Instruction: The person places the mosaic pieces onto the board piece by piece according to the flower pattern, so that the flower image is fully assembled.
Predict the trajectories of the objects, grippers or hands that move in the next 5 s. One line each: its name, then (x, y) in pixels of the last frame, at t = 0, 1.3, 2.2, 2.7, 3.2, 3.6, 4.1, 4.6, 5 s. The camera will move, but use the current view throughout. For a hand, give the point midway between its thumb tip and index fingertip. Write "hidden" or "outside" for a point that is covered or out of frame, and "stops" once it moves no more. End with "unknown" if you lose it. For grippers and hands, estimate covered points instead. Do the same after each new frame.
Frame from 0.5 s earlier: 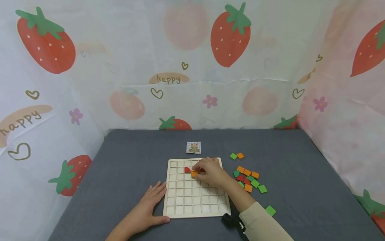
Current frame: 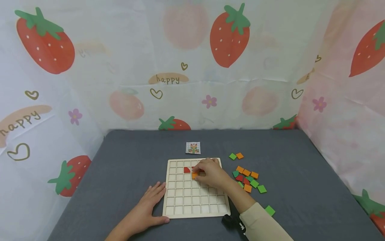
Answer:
orange square tile: (254, 175) (254, 175) (254, 175) (254, 175) (254, 175) (255, 175) (255, 173) (247, 164) (229, 164)
right hand: (190, 171) (213, 159) (241, 161) (247, 166) (246, 170) (246, 172) (247, 170) (239, 163) (223, 163)

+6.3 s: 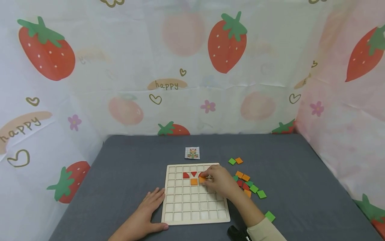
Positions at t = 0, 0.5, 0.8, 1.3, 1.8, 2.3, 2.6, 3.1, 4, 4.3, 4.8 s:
right hand: (198, 176) (198, 178) (197, 177) (197, 177) (199, 175) (213, 162) (228, 153) (231, 155) (230, 157) (231, 156) (231, 154)

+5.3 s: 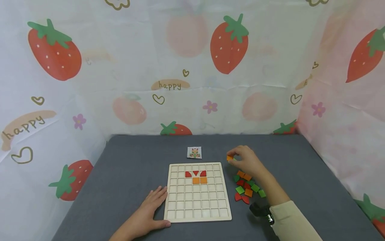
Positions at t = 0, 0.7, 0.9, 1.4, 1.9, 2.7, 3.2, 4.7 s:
orange square tile: (230, 158) (209, 166) (204, 168) (192, 175) (188, 180) stops
right hand: (222, 156) (203, 164) (198, 165) (187, 171) (184, 175) (183, 178) (183, 177) (236, 168)

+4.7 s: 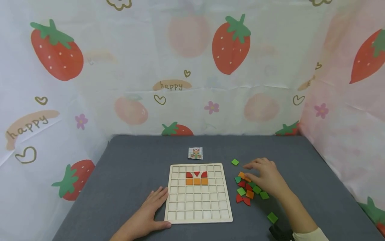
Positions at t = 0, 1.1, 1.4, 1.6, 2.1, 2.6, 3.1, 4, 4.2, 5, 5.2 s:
orange square tile: (248, 179) (248, 179) (248, 177) (249, 178) (248, 175) (242, 170) (225, 168) (201, 178) (200, 180) (197, 188) (197, 188)
right hand: (238, 169) (241, 174) (240, 174) (240, 174) (241, 172) (234, 168) (218, 166) (196, 175) (195, 177) (192, 183) (192, 184)

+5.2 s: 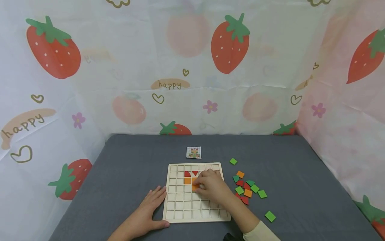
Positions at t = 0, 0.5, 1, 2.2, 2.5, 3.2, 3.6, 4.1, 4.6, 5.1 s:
right hand: (191, 183) (190, 184) (192, 180) (238, 170) (241, 173) (241, 177) stops

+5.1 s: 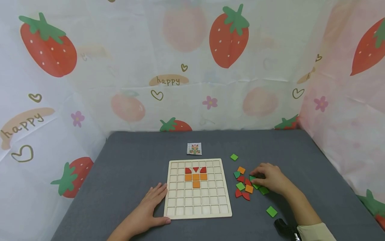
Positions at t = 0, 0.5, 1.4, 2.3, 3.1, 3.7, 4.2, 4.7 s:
dark green tile: (252, 178) (252, 179) (248, 173) (220, 172) (206, 178) (203, 183) stops
right hand: (243, 175) (243, 175) (239, 170) (214, 170) (200, 175) (197, 181) stops

